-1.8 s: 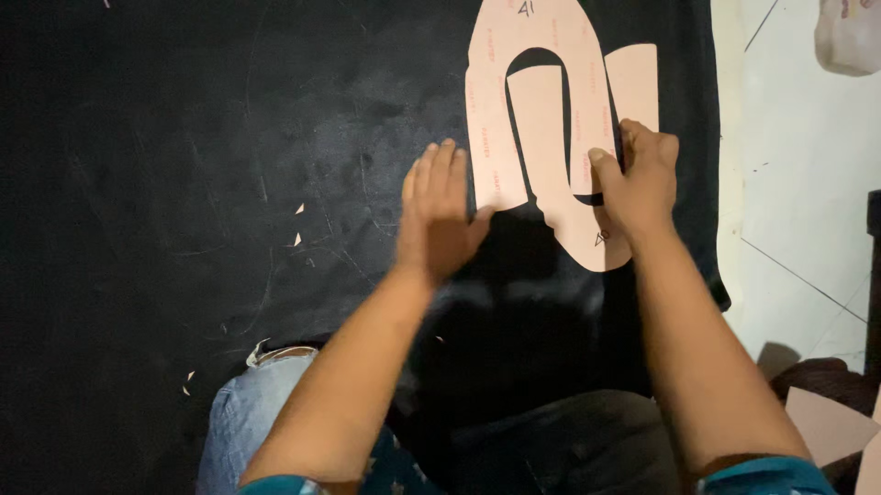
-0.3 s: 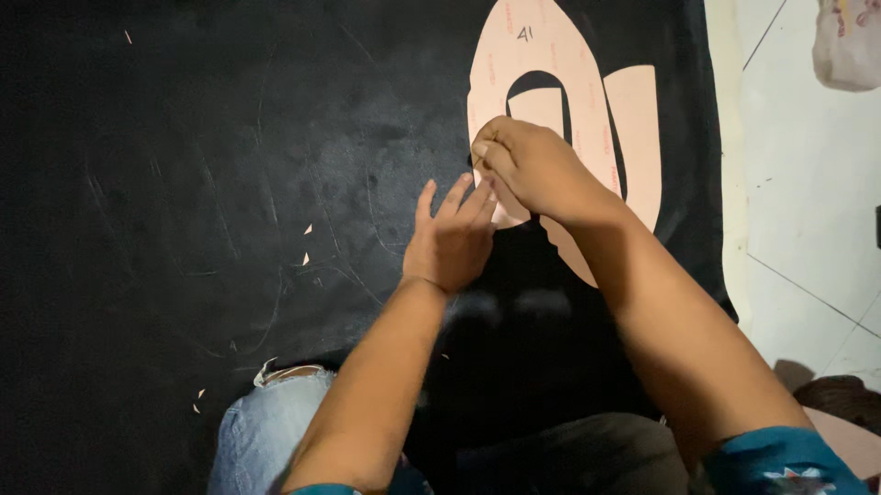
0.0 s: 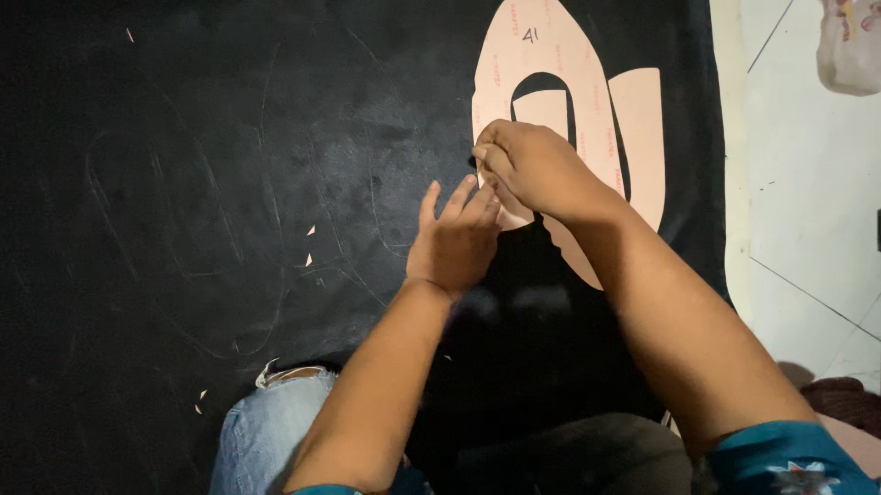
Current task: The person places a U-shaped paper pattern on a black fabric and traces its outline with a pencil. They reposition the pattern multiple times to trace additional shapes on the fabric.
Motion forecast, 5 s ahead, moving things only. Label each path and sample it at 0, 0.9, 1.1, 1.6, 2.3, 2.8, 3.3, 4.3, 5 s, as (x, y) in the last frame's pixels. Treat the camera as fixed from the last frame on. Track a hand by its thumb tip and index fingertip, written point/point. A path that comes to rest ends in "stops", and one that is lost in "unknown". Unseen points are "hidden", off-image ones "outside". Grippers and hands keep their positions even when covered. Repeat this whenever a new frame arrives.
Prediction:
thin yellow tracing pencil: (480, 157) (493, 56) (503, 29) outside outside outside outside outside outside
left hand: (494, 230)/(495, 197) (515, 161)/(509, 145) (525, 148)/(502, 133) (538, 117)/(513, 75) (534, 90)/(551, 11) (540, 108)/(599, 26) (543, 115)/(600, 31) (547, 112)/(605, 26) (548, 112)/(615, 33)
right hand: (479, 149)/(483, 159) (491, 53)/(490, 55) (497, 27)/(497, 32) outside outside outside outside outside outside

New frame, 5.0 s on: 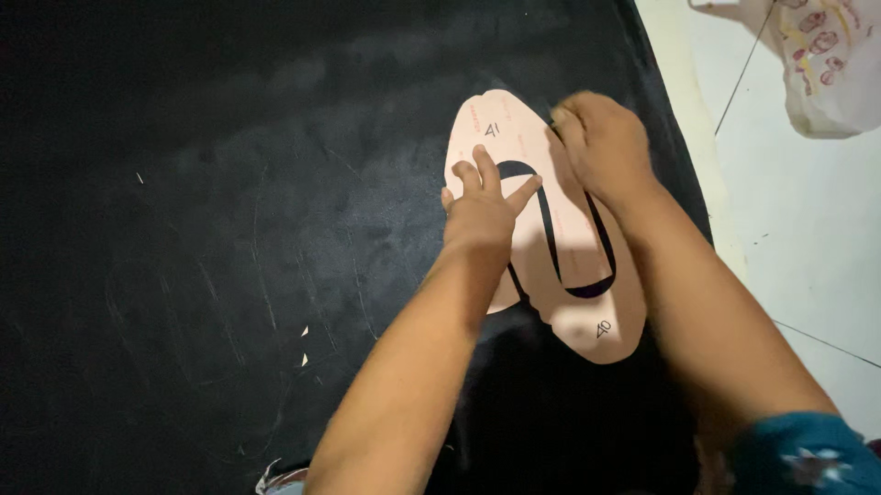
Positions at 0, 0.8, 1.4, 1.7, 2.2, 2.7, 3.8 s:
thin yellow tracing pencil: (557, 117) (622, 215) (682, 304) (676, 293) (674, 321) (622, 327) (694, 329)
left hand: (487, 252)/(538, 178) (495, 240)/(556, 185) (519, 310)/(579, 203) (524, 321)/(581, 213) (522, 324)/(580, 216) (526, 324)/(568, 205) (532, 335)/(557, 213)
right hand: (560, 113)/(563, 113) (632, 221)/(625, 222) (681, 308)/(682, 308) (674, 297)/(671, 294) (665, 318)/(666, 315) (630, 334)/(628, 327) (652, 329)/(688, 316)

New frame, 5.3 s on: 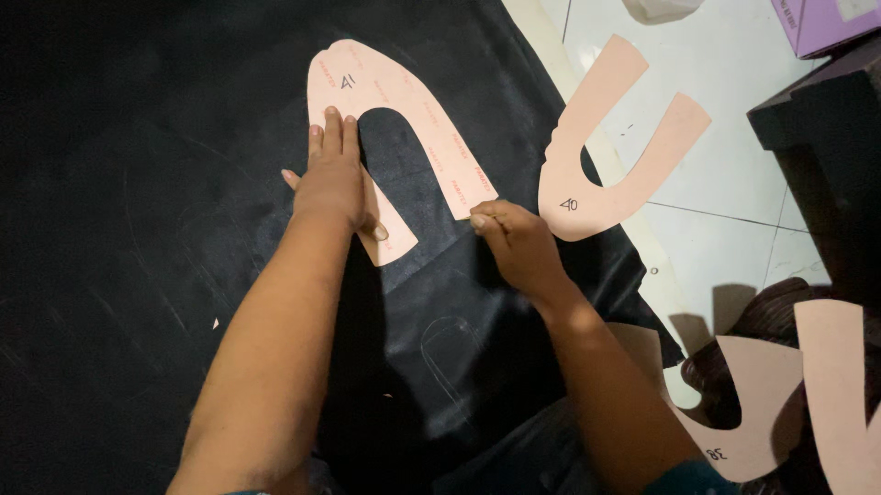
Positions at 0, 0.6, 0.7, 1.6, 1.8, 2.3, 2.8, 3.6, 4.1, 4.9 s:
thin yellow tracing pencil: (482, 216) (470, 222) (471, 221) (445, 224) (422, 180) (407, 157) (361, 101) (336, 91) (324, 82) (314, 129)
left hand: (380, 244)/(351, 116) (378, 246)/(350, 115) (380, 246)/(348, 119) (361, 250)/(337, 124) (352, 250)/(330, 124) (342, 245)/(316, 120) (333, 233)/(301, 115) (334, 236)/(298, 115) (335, 231)/(301, 119) (332, 234)/(295, 112)
right hand: (478, 217)/(473, 215) (468, 221)/(465, 220) (469, 219)/(465, 221) (444, 221)/(448, 220) (420, 179)/(423, 181) (406, 154)/(408, 160) (363, 92)/(362, 94) (325, 77)/(330, 81) (306, 82)/(311, 82) (311, 131)/(311, 130)

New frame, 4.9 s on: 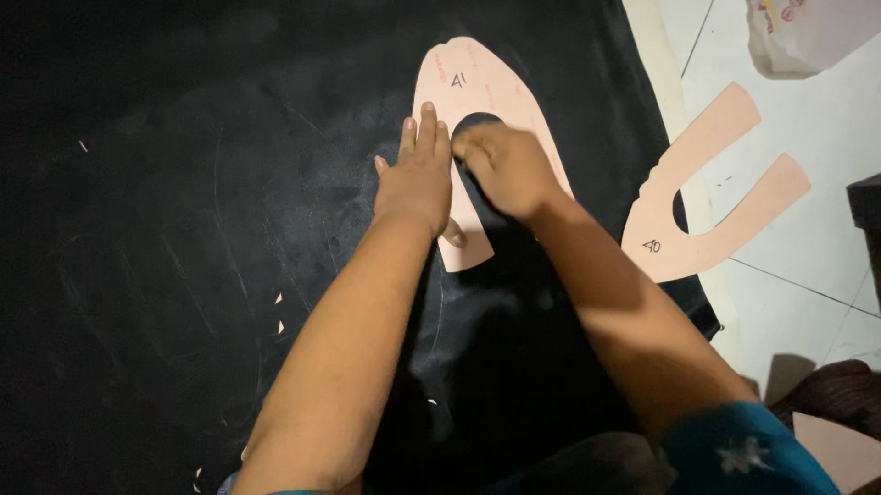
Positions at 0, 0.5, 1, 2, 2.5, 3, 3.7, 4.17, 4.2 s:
thin yellow tracing pencil: (464, 144) (484, 194) (486, 193) (502, 289) (483, 289) (474, 293) (517, 274) (540, 272) (537, 274)
left hand: (454, 251)/(442, 121) (453, 248)/(443, 133) (460, 243)/(456, 122) (475, 271)/(456, 133) (467, 267)/(452, 133) (465, 265)/(452, 130) (472, 268)/(456, 134) (482, 269)/(464, 131) (481, 268)/(465, 131)
right hand: (463, 146)/(457, 144) (483, 200)/(480, 194) (487, 197)/(484, 196) (501, 292)/(497, 287) (479, 298)/(476, 288) (478, 301)/(473, 292) (518, 276)/(518, 270) (533, 271)/(530, 267) (533, 270)/(529, 267)

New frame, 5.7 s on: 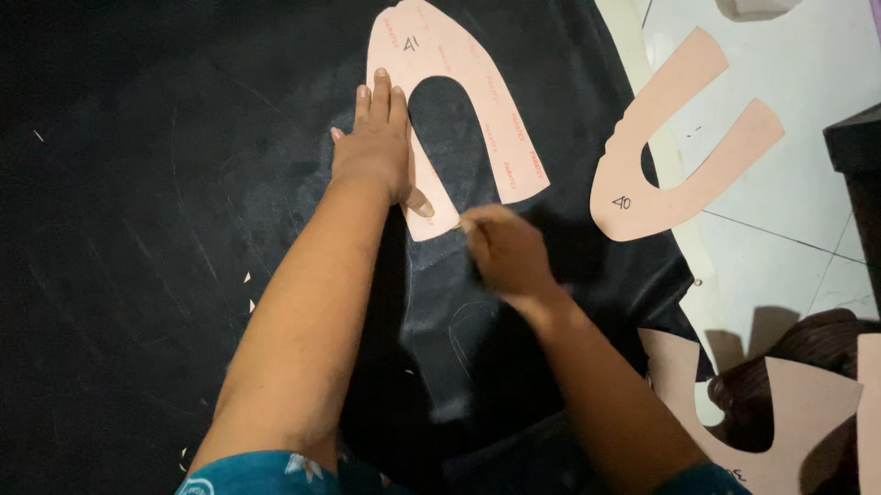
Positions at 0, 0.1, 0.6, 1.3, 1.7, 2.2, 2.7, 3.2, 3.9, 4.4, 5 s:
thin yellow tracing pencil: (469, 223) (478, 219) (480, 221) (423, 245) (410, 237) (423, 201) (373, 221) hidden hidden hidden hidden
large black fabric sheet: (286, 219) (286, 219) (286, 219) (286, 219) (286, 219) (286, 219) (286, 219) (286, 219) (286, 219) (286, 219) (238, 264)
right hand: (467, 222)/(463, 220) (474, 216)/(473, 216) (473, 219)/(471, 217) (427, 252)/(421, 244) (411, 250)/(407, 245) (424, 207)/(416, 198) (361, 223)/(361, 227) (361, 208)/(367, 211) (627, 365)/(637, 329) (572, 404)/(582, 366) (698, 418)/(737, 371)

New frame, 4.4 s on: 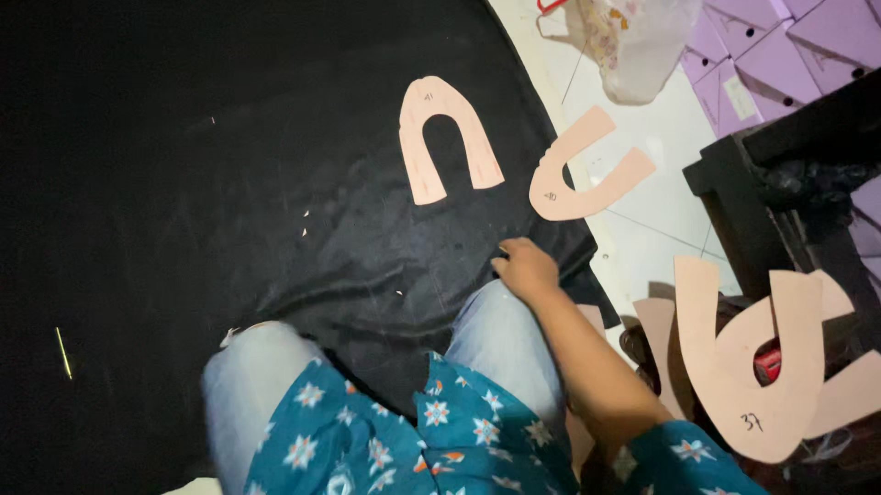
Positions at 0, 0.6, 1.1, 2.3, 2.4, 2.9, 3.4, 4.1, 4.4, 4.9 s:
U-shaped pink paper pattern marked 41: (436, 103) (436, 103) (436, 103) (434, 97) (434, 99) (433, 102) (463, 94) (537, 166) (509, 188) (491, 188)
thin yellow tracing pencil: hidden hidden hidden (565, 161) (554, 161) (502, 160) (525, 143) hidden hidden hidden
large black fabric sheet: (314, 186) (305, 195) (299, 199) (358, 162) stops
left hand: (266, 401)/(257, 410) (314, 391)/(302, 395) (336, 385)/(324, 384) (433, 150)/(404, 139) (441, 161)/(402, 142) (407, 150)/(402, 155) (412, 109)/(416, 102) (501, 262)/(503, 232) (496, 277)/(504, 247) (488, 279)/(497, 257)
right hand: (495, 263)/(504, 248) (582, 302)/(606, 273) (586, 311)/(597, 299) (543, 149)/(540, 151) (527, 148)/(524, 148) (491, 159)/(498, 154) (540, 124)/(511, 133) (551, 134)/(546, 138) (525, 152)/(526, 159) (516, 152)/(517, 156)

